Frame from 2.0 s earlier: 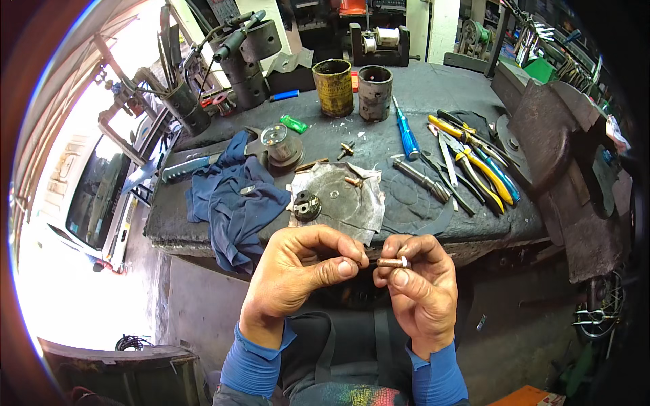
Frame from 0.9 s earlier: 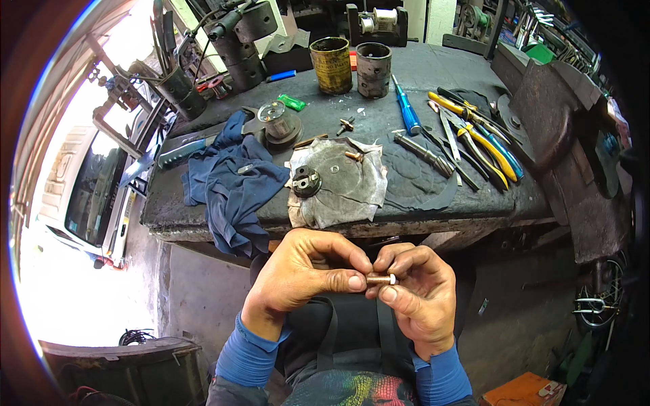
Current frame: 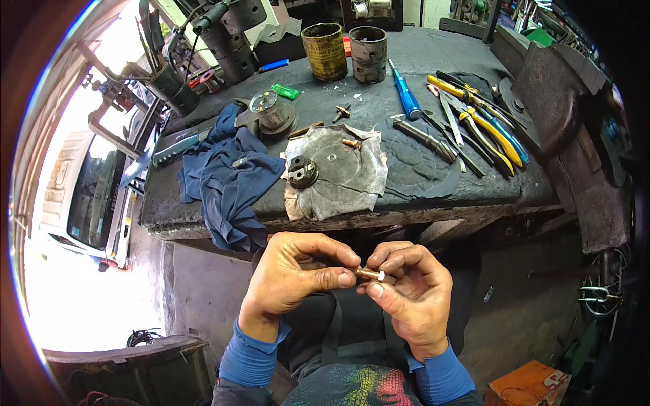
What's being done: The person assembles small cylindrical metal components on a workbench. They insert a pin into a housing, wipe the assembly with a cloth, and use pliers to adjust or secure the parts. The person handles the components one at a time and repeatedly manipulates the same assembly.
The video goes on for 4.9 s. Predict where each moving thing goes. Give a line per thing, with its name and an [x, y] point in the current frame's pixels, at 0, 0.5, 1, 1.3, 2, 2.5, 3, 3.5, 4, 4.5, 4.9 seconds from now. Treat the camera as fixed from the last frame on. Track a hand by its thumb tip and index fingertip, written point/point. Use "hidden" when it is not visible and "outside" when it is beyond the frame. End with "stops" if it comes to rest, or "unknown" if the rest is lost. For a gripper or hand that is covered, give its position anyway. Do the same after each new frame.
copper contact bolt: [371, 274] [370, 277] [376, 281] [376, 285] [370, 296] [367, 295] [365, 296] [366, 302] [363, 303] [365, 280] [374, 279]
left hand: [349, 279]/[350, 257] [350, 283]/[353, 262] [359, 287]/[361, 265] [361, 294]/[364, 271] [363, 311]/[362, 284] [361, 310]/[362, 285] [364, 312]/[367, 287] [362, 318]/[367, 294] [361, 322]/[367, 295] [373, 293]/[373, 275] [375, 292]/[382, 274]
right hand: [368, 290]/[383, 266] [368, 293]/[381, 270] [374, 299]/[389, 275] [374, 301]/[390, 279] [371, 314]/[383, 291] [371, 309]/[379, 290] [370, 309]/[378, 292] [367, 319]/[377, 302] [371, 313]/[380, 292] [375, 299]/[379, 275] [389, 284]/[385, 271]

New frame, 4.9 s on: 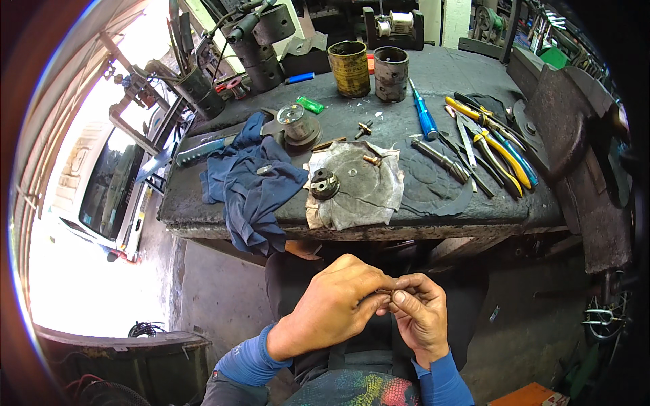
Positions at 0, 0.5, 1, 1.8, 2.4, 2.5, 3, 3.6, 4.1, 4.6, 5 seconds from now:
copper contact bolt: [385, 289] [395, 289] [409, 280] [378, 265] [370, 264] [370, 266] [373, 278] [379, 292] [368, 288] [372, 291] [405, 288]
black round solenoid cap housing: [324, 184] [324, 184] [338, 226] [356, 266] [358, 273] [359, 274] [364, 283] [368, 295] [352, 291] [356, 292] [387, 285]
left hand: [384, 301]/[392, 284] [323, 200]/[310, 150] [338, 253]/[332, 190] [342, 296]/[351, 229] [348, 300]/[356, 240] [343, 298]/[358, 242] [335, 294]/[369, 256] [336, 294]/[367, 259] [344, 288]/[351, 265] [344, 287]/[355, 262] [247, 198]/[232, 174]
right hand: [398, 294]/[395, 282] [406, 293]/[404, 280] [423, 286]/[421, 273] [391, 273]/[393, 257] [374, 271]/[381, 260] [374, 273]/[379, 263] [382, 280]/[386, 263] [361, 321]/[371, 268] [357, 316]/[364, 269] [369, 300]/[372, 283] [395, 295]/[401, 281]

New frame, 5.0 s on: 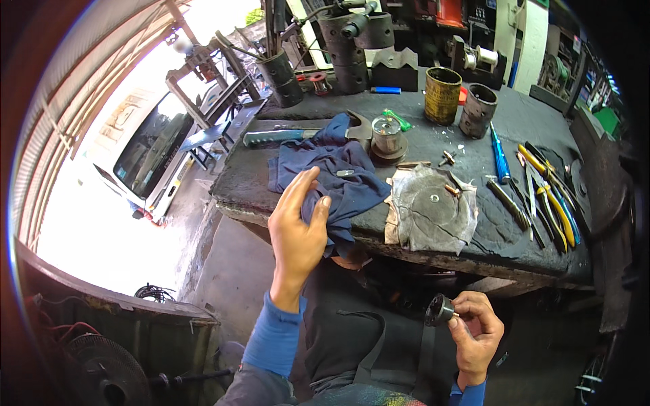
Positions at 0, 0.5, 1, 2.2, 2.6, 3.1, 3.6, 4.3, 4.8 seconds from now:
copper contact bolt: [456, 316] [447, 313] [437, 310] [392, 219] hidden hidden hidden [412, 262] [408, 250]
black round solenoid cap housing: [441, 311] [430, 308] [423, 303] [378, 221] [377, 218] [376, 215] [374, 212] [400, 260] [397, 247]
blue cloth: [333, 181] [333, 181] [333, 181] [329, 184] [326, 170] [323, 169] [327, 169] [322, 169] [322, 169]
left hand: [324, 197]/[314, 170] [316, 210]/[313, 183] [329, 216]/[323, 201] [312, 191]/[327, 186] [365, 203]/[352, 189] [378, 204]/[370, 188] [349, 191]/[342, 178] [387, 255]/[391, 249] [387, 244]/[391, 239]
right hand: [447, 321]/[454, 309] [439, 320]/[446, 304] [430, 317]/[442, 302] [394, 222]/[396, 213] [377, 208]/[379, 201] [392, 205]/[393, 204] [387, 209]/[391, 208] [410, 266]/[416, 255] [428, 245]/[430, 235]

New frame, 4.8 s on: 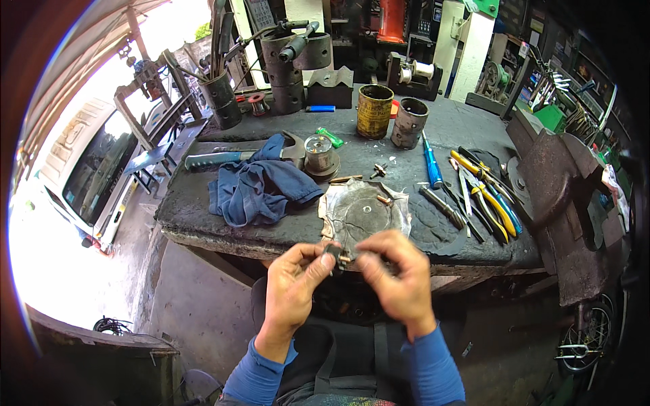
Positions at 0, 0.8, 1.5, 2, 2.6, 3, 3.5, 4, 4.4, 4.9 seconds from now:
copper contact bolt: [345, 260] [378, 218] [390, 213] hidden hidden hidden [402, 214] [401, 219] stops
black round solenoid cap housing: [334, 258] [370, 212] [385, 215] [402, 217] [406, 214] [411, 218] [393, 215] stops
small metal washer: [367, 209] [399, 231] [410, 219] hidden hidden hidden hidden hidden hidden hidden
left hand: [324, 256]/[329, 251] [347, 198]/[366, 195] [369, 204]/[380, 203] [392, 211]/[396, 212] [396, 211]/[400, 209] [400, 213]/[401, 212] [385, 214]/[387, 211] [382, 218]/[384, 211] stops
right hand: [363, 254]/[365, 244] [403, 229]/[407, 219] [406, 228]/[412, 208] [408, 226]/[413, 210] [414, 225]/[418, 208] [418, 226]/[422, 214] [404, 224]/[412, 208] [404, 230]/[412, 214] stops

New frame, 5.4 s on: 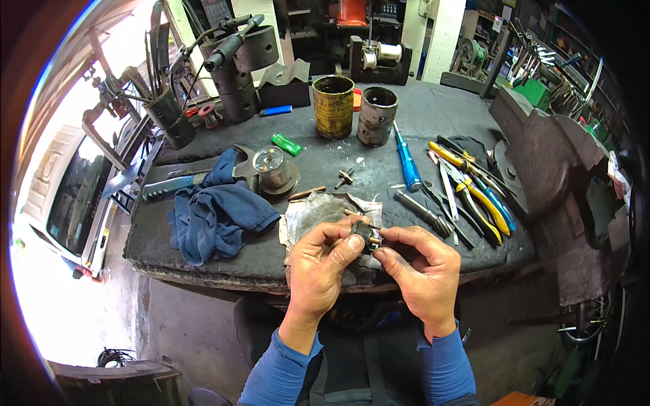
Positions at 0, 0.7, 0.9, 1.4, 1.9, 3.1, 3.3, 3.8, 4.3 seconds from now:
copper contact bolt: [375, 241] [383, 244] [386, 244] [390, 245] [392, 245] [383, 246] [378, 247] [373, 246] [371, 246]
black round solenoid cap housing: [365, 236] [372, 237] [373, 237] [378, 237] [378, 238] [369, 241] [365, 241] stops
left hand: [357, 242]/[354, 234] [366, 251]/[356, 242] [367, 252]/[357, 243] [373, 255]/[365, 245] [375, 255]/[365, 245] [365, 257]/[356, 246] [363, 256]/[352, 246] [357, 255]/[347, 244] [355, 256]/[345, 243]
right hand: [377, 253]/[383, 234] [381, 255]/[388, 234] [383, 257]/[389, 234] [387, 260]/[394, 235] [389, 259]/[394, 236] [385, 259]/[389, 237] [382, 261]/[385, 238] [377, 262]/[381, 239] [376, 261]/[382, 239]

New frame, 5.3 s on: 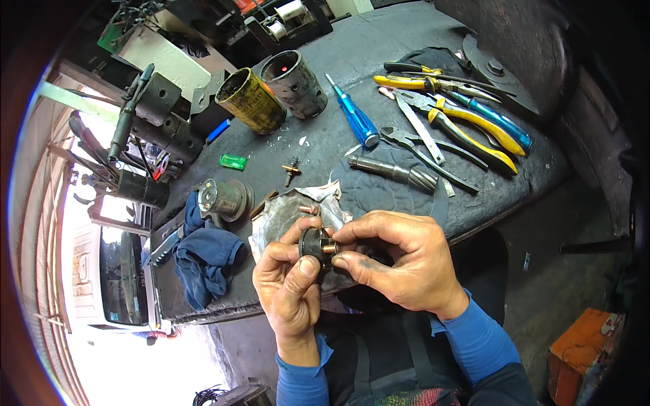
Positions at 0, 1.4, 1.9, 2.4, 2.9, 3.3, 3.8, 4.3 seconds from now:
copper contact bolt: [330, 248] [330, 247] [342, 242] [352, 239] [356, 236] [351, 235] [343, 234] [345, 234]
black round solenoid cap housing: [314, 246] [314, 246] [323, 240] [336, 237] [341, 232] [335, 230] [327, 230] [332, 234]
left hand: [309, 265]/[301, 256] [312, 264]/[303, 255] [324, 259]/[310, 253] [335, 256]/[324, 246] [338, 246]/[332, 238] [332, 243]/[329, 238] [330, 241]/[323, 237] [327, 243]/[322, 238]
right hand: [341, 266]/[340, 235] [337, 262]/[343, 239] [348, 255]/[347, 230] [354, 250]/[360, 227] [362, 237]/[357, 221] [356, 239]/[349, 223] [342, 243]/[348, 227] [350, 245]/[349, 227]

